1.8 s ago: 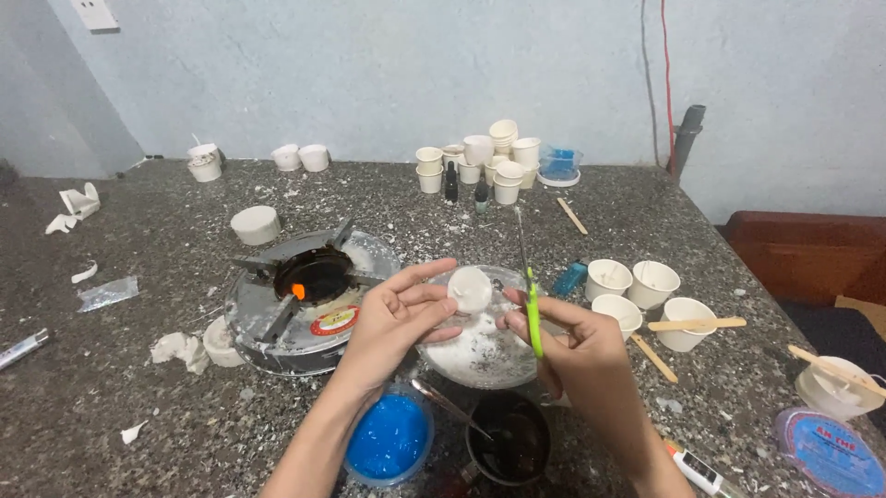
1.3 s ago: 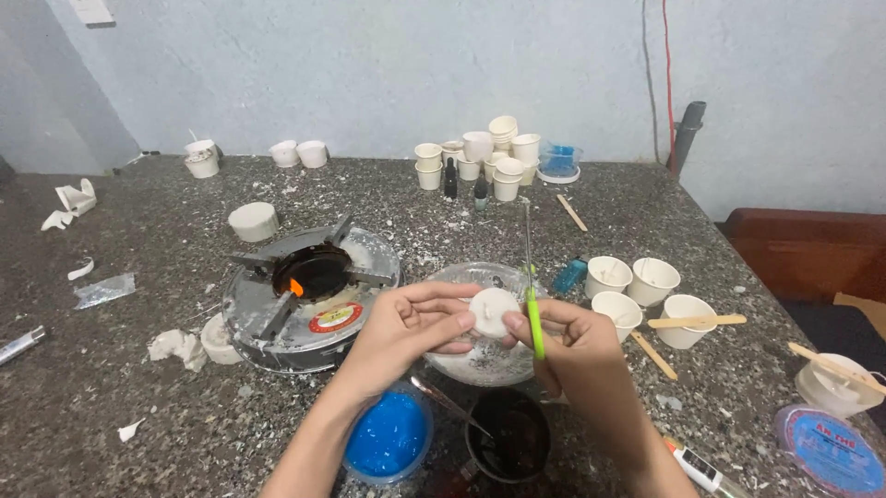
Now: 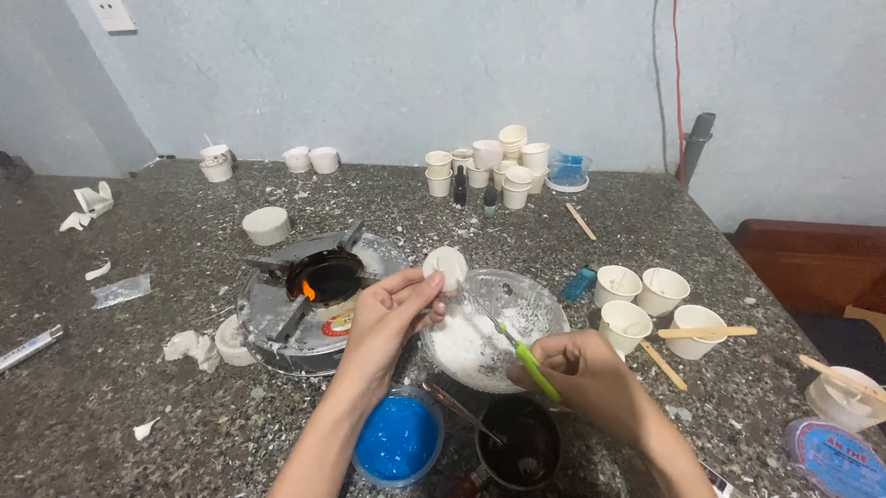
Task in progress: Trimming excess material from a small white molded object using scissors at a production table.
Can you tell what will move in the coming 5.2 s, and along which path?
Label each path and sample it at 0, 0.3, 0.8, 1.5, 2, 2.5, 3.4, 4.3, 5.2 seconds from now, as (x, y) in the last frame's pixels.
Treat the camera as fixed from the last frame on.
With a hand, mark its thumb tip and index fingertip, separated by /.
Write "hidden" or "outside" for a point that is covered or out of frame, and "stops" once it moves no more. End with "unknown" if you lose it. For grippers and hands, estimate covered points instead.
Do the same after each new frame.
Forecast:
small white molded disc: (444, 268) (451, 272) (447, 270) (439, 265) (442, 269) (452, 284) (455, 281) (454, 282) (460, 290)
right hand: (504, 372)/(548, 401) (500, 371)/(553, 398) (500, 371)/(551, 399) (499, 374)/(558, 399) (502, 367)/(560, 400) (496, 387)/(551, 415) (499, 384)/(567, 405) (501, 380)/(568, 400) (515, 374)/(569, 410)

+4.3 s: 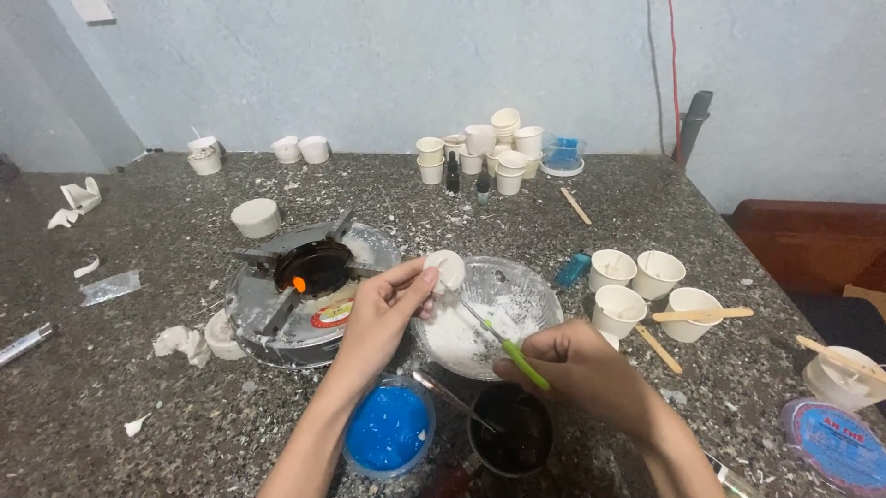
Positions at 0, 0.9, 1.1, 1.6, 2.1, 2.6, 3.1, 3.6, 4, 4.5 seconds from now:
green-handled scissors: (496, 333) (512, 331) (537, 297) (519, 289) (540, 276) (541, 275) (520, 283) (517, 311) (503, 320) (497, 317)
small white molded disc: (443, 270) (450, 278) (458, 283) (488, 308) (504, 297) (505, 297) (490, 302) (456, 274) (460, 274) (447, 267)
left hand: (435, 280)/(445, 256) (441, 284)/(449, 269) (448, 291)/(455, 275) (478, 313)/(490, 301) (478, 326)/(481, 295) (470, 301)/(479, 289) (485, 316)/(488, 320) (447, 285)/(462, 281) (452, 286)/(464, 285) (438, 277)/(453, 266)
right hand: (492, 368)/(559, 386) (506, 361)/(561, 396) (535, 325)/(552, 366) (503, 322)/(501, 328) (515, 309)/(516, 316) (520, 305)/(511, 325) (501, 318)/(490, 338) (507, 334)/(542, 371) (491, 348)/(535, 380) (491, 350)/(545, 377)

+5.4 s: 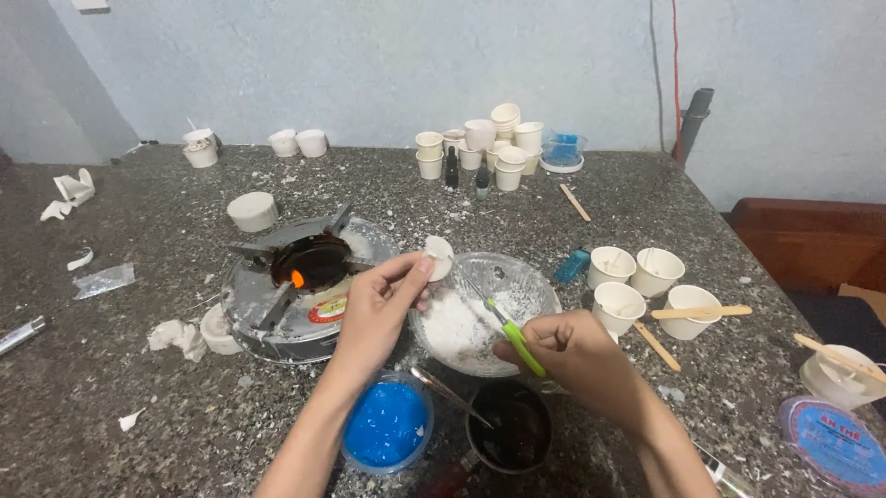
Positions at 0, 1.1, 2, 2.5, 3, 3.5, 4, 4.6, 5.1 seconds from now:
green-handled scissors: (498, 314) (501, 313) (498, 315) (505, 311) (524, 308) (515, 287) (534, 281) (529, 281) (517, 292)
small white molded disc: (438, 257) (457, 271) (448, 268) (472, 292) (457, 277) (487, 310) stops
left hand: (428, 267)/(440, 254) (450, 281)/(464, 269) (441, 279)/(454, 266) (466, 293)/(475, 282) (452, 284)/(461, 279) (486, 320)/(490, 290) (485, 314)/(490, 300) (482, 312)/(479, 307) (485, 314)/(492, 304)
right hand: (498, 339)/(559, 367) (490, 345)/(555, 371) (487, 345)/(550, 376) (495, 340)/(557, 374) (510, 334)/(567, 374) (500, 324)/(495, 315) (505, 317)/(502, 321) (502, 319)/(496, 316) (491, 327)/(494, 344)

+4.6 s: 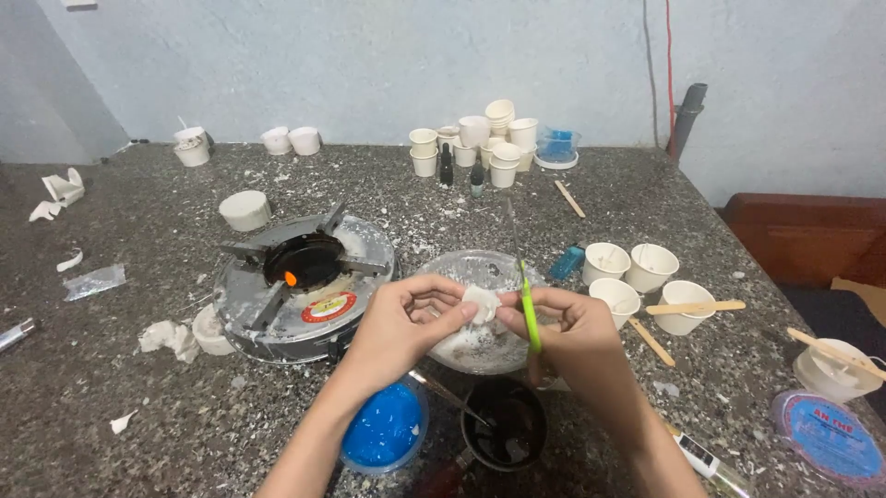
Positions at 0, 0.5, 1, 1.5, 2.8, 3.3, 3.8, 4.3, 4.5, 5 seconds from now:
green-handled scissors: (523, 278) (512, 290) (513, 290) (496, 311) (499, 308) (500, 291) (504, 289) (502, 301) (490, 313) (490, 314)
small white molded disc: (480, 303) (484, 306) (482, 297) (456, 270) (440, 278) (476, 309) (481, 308) (440, 257) (446, 261) (455, 270)
left hand: (477, 310)/(474, 305) (479, 312)/(487, 302) (474, 304)/(478, 305) (445, 283)/(454, 276) (444, 286)/(444, 285) (484, 318)/(487, 324) (484, 324)/(486, 317) (437, 275)/(438, 254) (436, 279)/(436, 250) (443, 280)/(449, 258)
right hand: (497, 316)/(490, 313) (486, 325)/(488, 342) (488, 326)/(489, 339) (489, 344)/(537, 368) (486, 342)/(552, 365) (494, 326)/(493, 334) (494, 327)/(503, 343) (489, 339)/(530, 360) (491, 346)/(528, 361) (484, 343)/(551, 366)

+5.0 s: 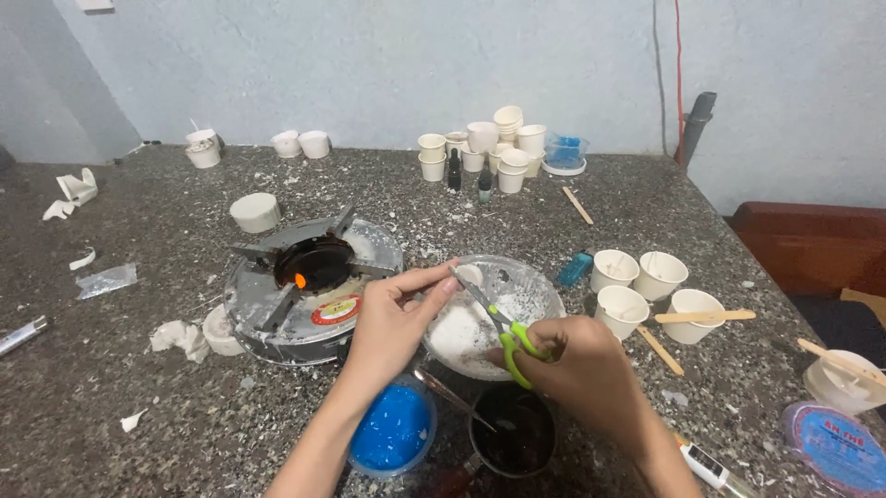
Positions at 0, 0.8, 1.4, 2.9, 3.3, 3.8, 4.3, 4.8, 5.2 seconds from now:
small white molded disc: (465, 275) (455, 277) (450, 279) (440, 264) (451, 280) (446, 281) stops
left hand: (454, 285)/(460, 264) (447, 282)/(449, 266) (447, 281)/(449, 267) (440, 272)/(449, 260) (453, 287)/(456, 277) (450, 291)/(457, 279) (451, 289)/(457, 287) (452, 288)/(458, 287) (450, 291)/(451, 275)
right hand: (493, 349)/(561, 372) (496, 348)/(548, 384) (491, 352)/(567, 372) (495, 355)/(569, 367) (493, 351)/(568, 369) (498, 354)/(561, 381) (503, 358)/(575, 378) (518, 351)/(578, 372) (501, 357)/(574, 375)

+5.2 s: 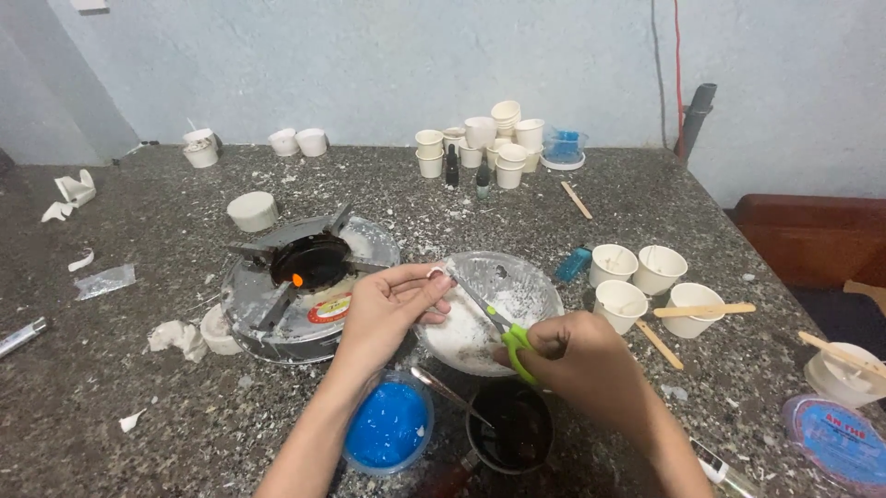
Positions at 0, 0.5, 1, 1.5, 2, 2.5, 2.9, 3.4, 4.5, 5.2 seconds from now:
green-handled scissors: (500, 320) (498, 321) (494, 327) (493, 324) (495, 323) (504, 317) (497, 325) (527, 288) (523, 283) (531, 290)
left hand: (446, 286)/(447, 271) (440, 280)/(442, 261) (441, 286)/(449, 267) (441, 284)/(444, 265) (446, 286)/(445, 265) (446, 280)/(447, 267) (445, 286)/(448, 264) (455, 291)/(464, 280) (463, 323)/(452, 335) (432, 325)/(437, 311)
right hand: (497, 353)/(571, 369) (489, 355)/(572, 362) (486, 358)/(556, 386) (491, 358)/(564, 376) (489, 361)/(569, 369) (504, 339)/(570, 365) (491, 357)/(567, 375) (551, 318)/(549, 312) (550, 313)/(548, 298) (553, 320)/(557, 294)

